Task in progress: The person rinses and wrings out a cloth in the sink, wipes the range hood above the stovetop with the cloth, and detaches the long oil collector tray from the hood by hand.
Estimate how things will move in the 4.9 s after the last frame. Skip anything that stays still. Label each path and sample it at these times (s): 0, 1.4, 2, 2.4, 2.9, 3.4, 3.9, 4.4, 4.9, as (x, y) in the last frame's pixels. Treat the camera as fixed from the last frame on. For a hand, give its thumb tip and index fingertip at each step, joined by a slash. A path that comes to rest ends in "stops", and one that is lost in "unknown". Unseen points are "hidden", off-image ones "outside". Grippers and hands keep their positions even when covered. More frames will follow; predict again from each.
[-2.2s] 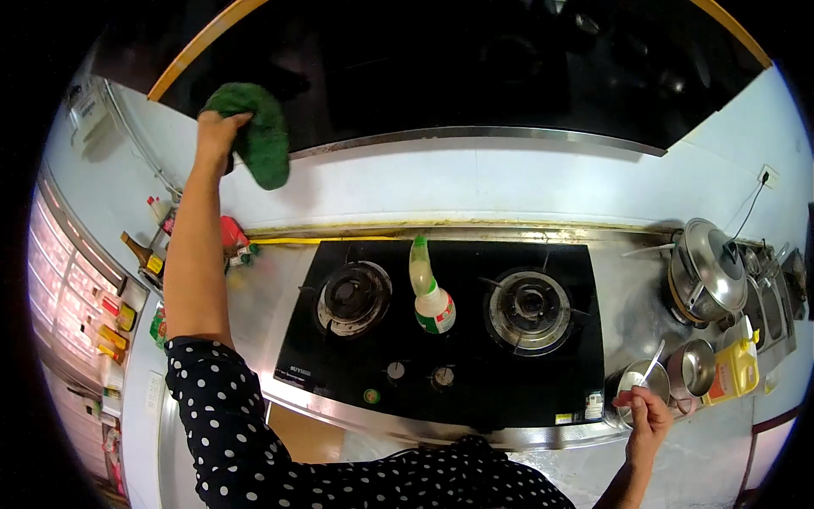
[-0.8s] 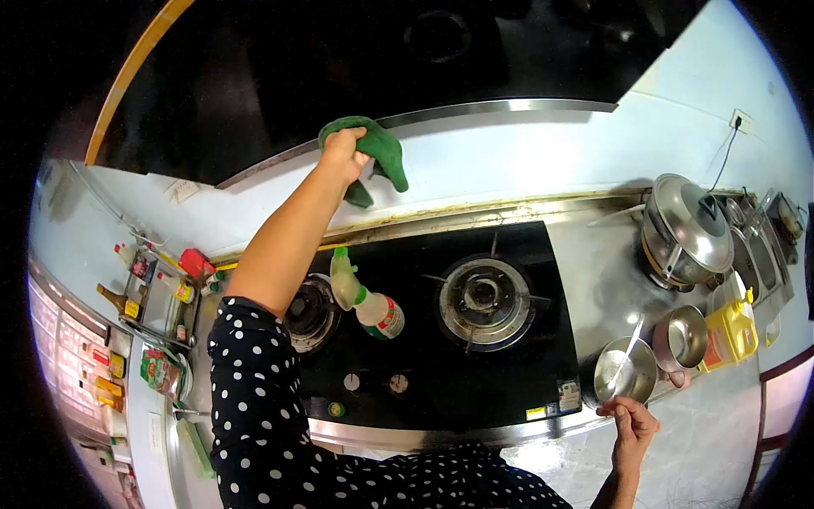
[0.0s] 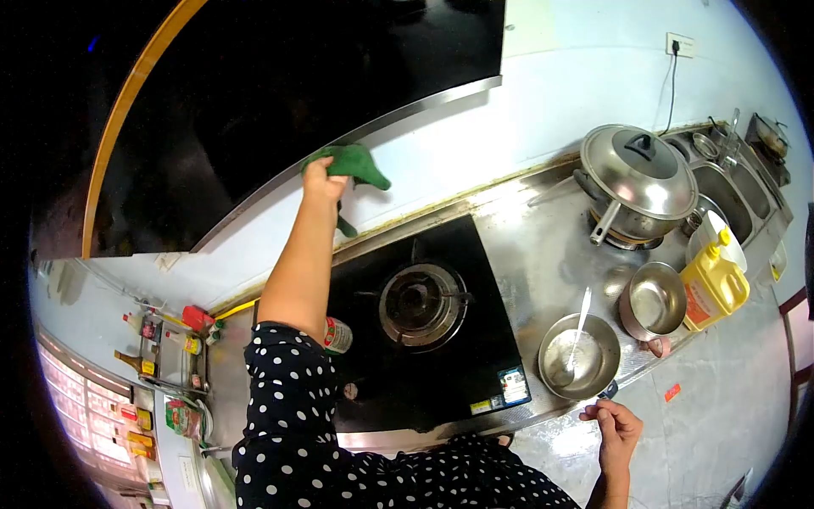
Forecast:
green cleaning cloth: (354, 167) (370, 158) (343, 175) (288, 185) (202, 268) (201, 274) (231, 311) (402, 374) (446, 391)
long metal oil collector tray: (352, 136) (352, 136) (352, 136) (352, 136) (352, 136) (352, 136) (352, 136) (352, 136) (351, 152)
left hand: (330, 158)/(331, 151) (347, 136)/(347, 129) (319, 147)/(324, 141) (262, 160)/(269, 152) (178, 255)/(187, 247) (179, 259)/(192, 250) (201, 349)/(223, 322) (212, 226)/(235, 226) (210, 222)/(225, 208)
right hand: (603, 411)/(598, 405) (625, 409)/(622, 403) (608, 411)/(603, 405) (534, 417)/(530, 410) (433, 428)/(431, 420) (350, 400)/(349, 385) (263, 333)/(268, 294) (408, 420)/(423, 359) (448, 429)/(476, 377)

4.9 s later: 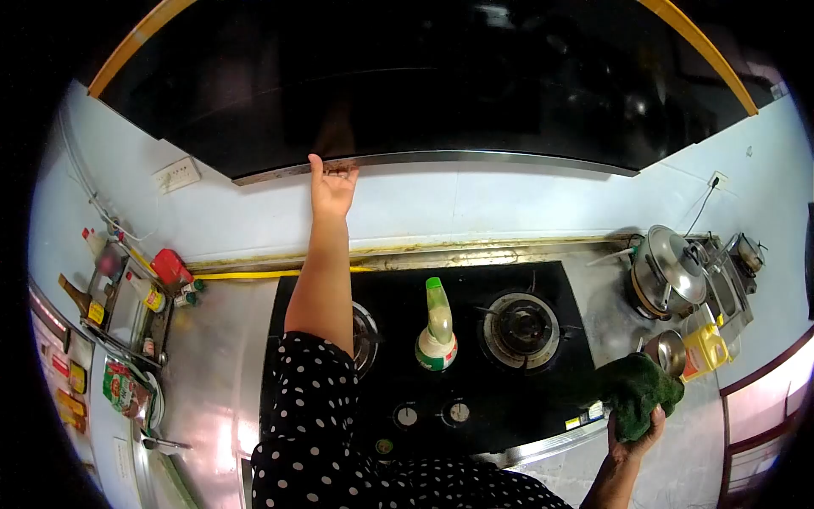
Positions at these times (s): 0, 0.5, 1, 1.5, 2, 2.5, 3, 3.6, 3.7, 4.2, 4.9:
green cleaning cloth: (636, 392) (627, 382) (623, 380) (607, 374) (601, 370) (602, 373) (610, 385) (602, 381) stops
long metal oil collector tray: (435, 155) (437, 157) (442, 157) (436, 159) (432, 166) (428, 169) (426, 175) (427, 176) (430, 178) (431, 178) (429, 165)
left hand: (310, 156)/(329, 148) (292, 162)/(313, 147) (276, 162)/(305, 143) (276, 161)/(302, 149) (281, 163)/(298, 153) (281, 178)/(300, 169) (284, 196)/(297, 179) (287, 200)/(295, 177) (288, 201)/(295, 177) (291, 201)/(298, 179) (296, 177)/(303, 173)
right hand: (659, 409)/(651, 380) (652, 398)/(641, 369) (644, 393)/(632, 366) (633, 389)/(622, 366) (628, 380)/(616, 363) (627, 383)/(615, 368) (633, 398)/(622, 380) (626, 392)/(614, 370) stops

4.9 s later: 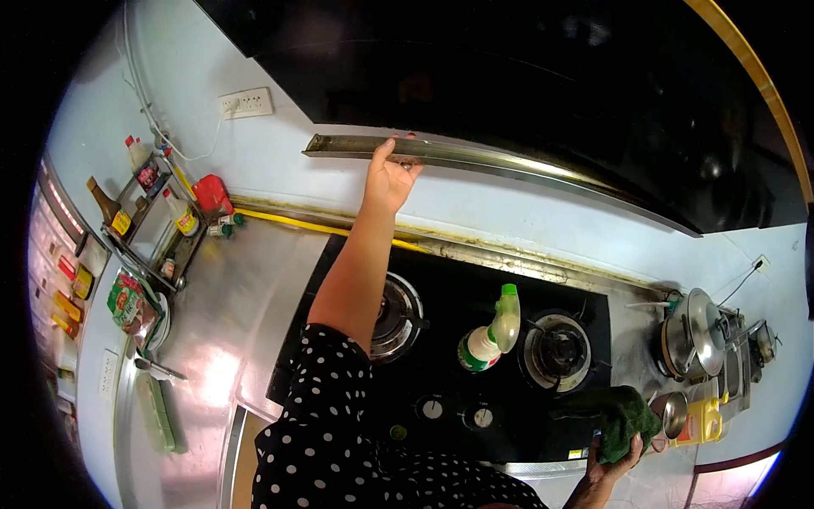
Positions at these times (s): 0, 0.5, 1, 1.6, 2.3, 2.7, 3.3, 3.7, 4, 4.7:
green cleaning cloth: (621, 420) (620, 420) (610, 412) (607, 413) (576, 399) stops
long metal oil collector tray: (506, 164) (486, 188) (515, 234) (505, 248) (505, 249) (515, 238) (543, 238) (618, 277) (645, 356) (646, 489)
left hand: (391, 141)/(398, 138) (395, 144)/(403, 141) (403, 175)/(413, 175) (378, 201)/(397, 194) (358, 201)/(383, 191) (346, 190)/(377, 177) (341, 171)/(375, 159) (329, 159)/(366, 146) (327, 178)/(372, 161) (541, 379)/(551, 318)
right hand: (636, 436)/(634, 418) (636, 436)/(632, 417) (639, 424)/(627, 403) (634, 424)/(621, 401) (569, 425)/(600, 405) (607, 403)/(624, 387) (654, 312)/(634, 304) (689, 338)/(678, 322) (692, 413)/(686, 398) outside

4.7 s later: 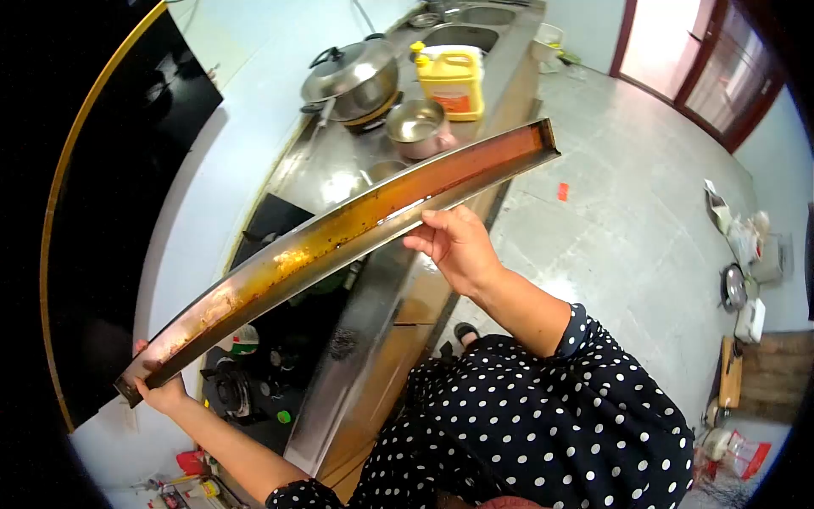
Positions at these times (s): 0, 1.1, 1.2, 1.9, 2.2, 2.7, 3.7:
long metal oil collector tray: (341, 235) (648, 156) (655, 141) (634, 49) (630, 35) (627, 18) (639, 10)
left hand: (133, 375)/(137, 349) (543, 115)/(556, 103) (569, 89)/(580, 82) (586, 10)/(599, 12) (603, 7)/(610, 9) (641, 10)/(639, 12) outside
right hand: (428, 212)/(416, 202) (691, 189)/(685, 185) (696, 179)/(690, 175) (703, 111)/(699, 109) (691, 87)/(687, 84) (686, 61)/(682, 59) (678, 38)/(675, 38)

